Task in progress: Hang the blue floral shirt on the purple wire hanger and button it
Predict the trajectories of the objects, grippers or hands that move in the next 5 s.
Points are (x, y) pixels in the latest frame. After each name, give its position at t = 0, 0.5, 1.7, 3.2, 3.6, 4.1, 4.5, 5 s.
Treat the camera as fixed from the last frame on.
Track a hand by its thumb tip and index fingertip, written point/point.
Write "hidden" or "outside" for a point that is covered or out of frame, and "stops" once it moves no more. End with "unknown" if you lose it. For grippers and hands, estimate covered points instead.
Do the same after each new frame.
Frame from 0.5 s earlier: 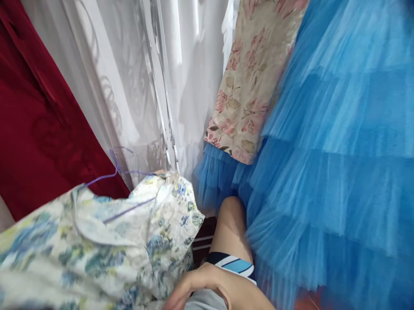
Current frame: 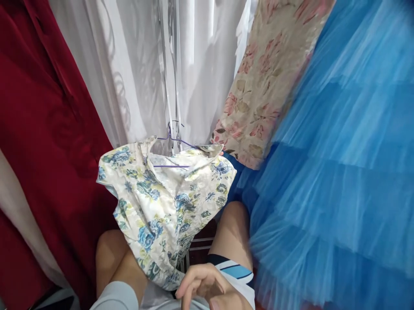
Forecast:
blue floral shirt: hidden (167, 207) (179, 200) (175, 202) (186, 211) (178, 248) (185, 251) (199, 214)
right hand: (215, 309)/(178, 292) (188, 217)/(187, 215) (172, 200)/(172, 211) (175, 186)/(176, 192) (189, 199)/(187, 205) (185, 215)/(179, 225) (192, 222)/(196, 229) (208, 153)/(214, 161)

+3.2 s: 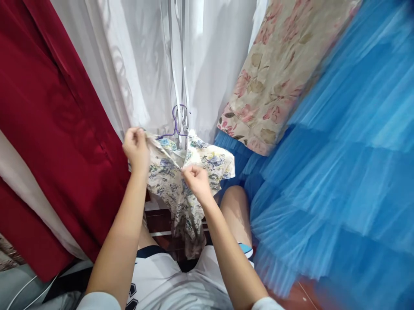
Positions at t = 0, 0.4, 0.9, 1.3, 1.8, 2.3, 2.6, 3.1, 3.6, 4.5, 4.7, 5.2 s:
blue floral shirt: (184, 185) (193, 195) (188, 228) (194, 230) (208, 197) (186, 191) (180, 179) (187, 195) (155, 213) (192, 185) (189, 188) (184, 196)
purple wire hanger: (177, 139) (177, 139) (177, 139) (177, 139) (177, 139) (177, 139) (177, 139) (179, 136) (117, 145) (203, 128) (193, 132) (194, 141)
left hand: (141, 130)/(143, 132) (145, 175)/(147, 180) (193, 189)/(193, 189) (200, 199)/(200, 199) (192, 197)/(193, 198) (143, 175)/(142, 177) (135, 142)/(139, 139) (160, 141)/(157, 141) (133, 133)/(147, 144) (142, 168)/(157, 165) (151, 180)/(151, 176) (155, 200)/(155, 195)
right hand: (184, 170)/(185, 176) (198, 184)/(195, 189) (195, 198)/(189, 207) (201, 205)/(205, 211) (219, 136)/(224, 145) (198, 145)/(203, 150) (199, 143)/(200, 149) (228, 145)/(226, 153) (190, 176)/(174, 173) (252, 146)/(243, 151) (246, 144)/(238, 149) (208, 200)/(208, 209)

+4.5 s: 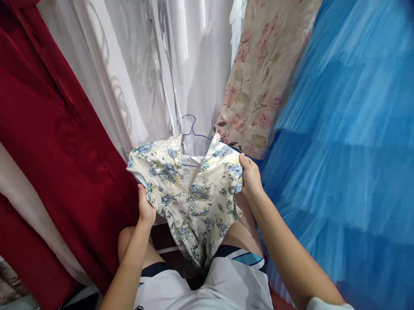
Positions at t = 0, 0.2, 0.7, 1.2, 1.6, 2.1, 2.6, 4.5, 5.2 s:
blue floral shirt: (191, 196) (189, 200) (185, 208) (191, 204) (196, 196) (196, 198) (191, 196) (211, 261) (185, 197)
purple wire hanger: (192, 145) (184, 149) (186, 156) stops
left hand: (143, 184)/(157, 180) (153, 195)/(152, 191) (157, 214)/(157, 209) (175, 221)/(161, 213) (199, 221)/(201, 224) (194, 200)/(198, 198) (156, 149)/(159, 152) unknown
right hand: (242, 154)/(235, 159) (236, 153)/(230, 157) (208, 209)/(209, 219) (196, 217)/(197, 224) (196, 193)/(199, 204) (188, 159)/(188, 164) (192, 175)/(194, 180) (221, 249)/(221, 254) (209, 168)/(208, 154)

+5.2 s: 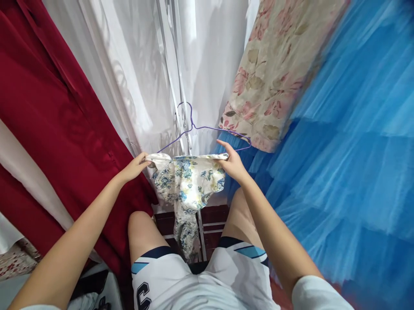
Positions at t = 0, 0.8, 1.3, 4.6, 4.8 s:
blue floral shirt: (188, 189) (189, 198) (198, 188) (175, 197) (179, 196)
purple wire hanger: (195, 139) (193, 144) (192, 141) (178, 149) (181, 146)
left hand: (152, 163)/(149, 164) (161, 161)/(158, 159) (160, 165)/(157, 163) (167, 209)/(171, 205) (184, 216)/(177, 202)
right hand: (214, 161)/(213, 146) (215, 169)/(213, 158) (225, 150)/(229, 140) (191, 223)/(195, 230) (191, 219)/(193, 218)

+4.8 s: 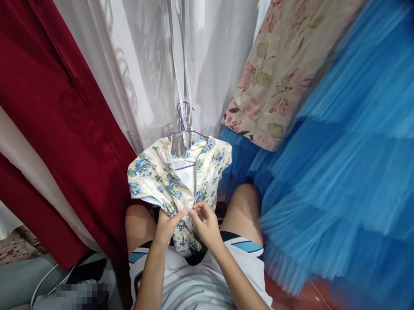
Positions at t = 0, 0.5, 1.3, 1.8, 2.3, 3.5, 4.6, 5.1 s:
blue floral shirt: (180, 189) (180, 189) (186, 185) (191, 186) (190, 185) (193, 189) (197, 189) (183, 183)
left hand: (184, 209)/(177, 196) (174, 205)/(159, 195) (198, 210)/(201, 214) (188, 151)/(188, 152) (182, 150)/(184, 145) (184, 149)/(183, 152) (160, 154)/(156, 144) unknown
right hand: (191, 213)/(193, 212) (192, 205)/(198, 212) (195, 213)/(199, 217) (190, 216)/(196, 219) (190, 214)/(195, 216) (186, 148)/(187, 149) (242, 145)/(246, 145) (226, 161)/(229, 159)

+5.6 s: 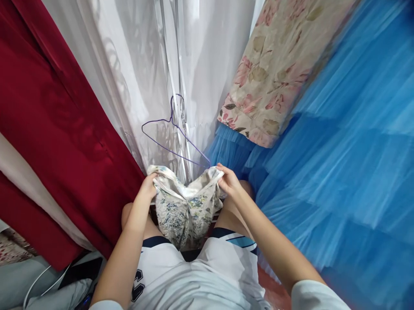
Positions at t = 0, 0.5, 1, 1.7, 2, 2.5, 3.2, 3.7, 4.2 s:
blue floral shirt: (186, 207) (190, 226) (157, 221) (175, 220) (171, 208) (174, 182) (189, 188) (193, 182) (184, 186)
purple wire hanger: (173, 138) (173, 138) (173, 138) (173, 138) (173, 138) (173, 138) (193, 136) (186, 131) (176, 134)
left hand: (163, 174)/(163, 170) (197, 203)/(198, 197) (143, 176)/(147, 175) (139, 205)/(134, 204) (127, 181)/(134, 181) (142, 147)/(145, 147) (145, 154)/(153, 150) (141, 146)/(142, 143) (136, 156)/(138, 156)
right hand: (217, 169)/(221, 166) (190, 194)/(185, 184) (191, 214)/(193, 213) (204, 200)/(202, 190) (198, 189)/(193, 165) (201, 164)/(197, 162) (228, 155)/(242, 131) (231, 141)/(235, 153) (227, 137)/(214, 148)

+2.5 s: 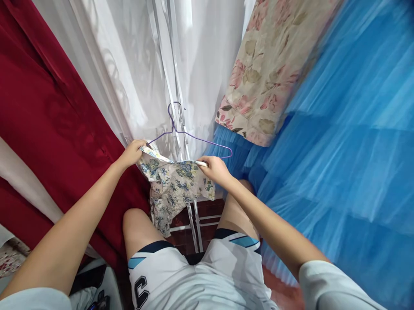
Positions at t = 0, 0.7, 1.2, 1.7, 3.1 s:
blue floral shirt: (175, 185) (190, 190) (194, 184) (185, 189) hidden
left hand: (143, 152)/(146, 152) (146, 159)/(153, 154) (141, 152)/(142, 148) (137, 162)/(139, 161) unknown
right hand: (200, 166)/(197, 165) (226, 157)/(238, 132) (227, 142)/(233, 154) (224, 139)/(212, 150) (303, 227)/(249, 264)

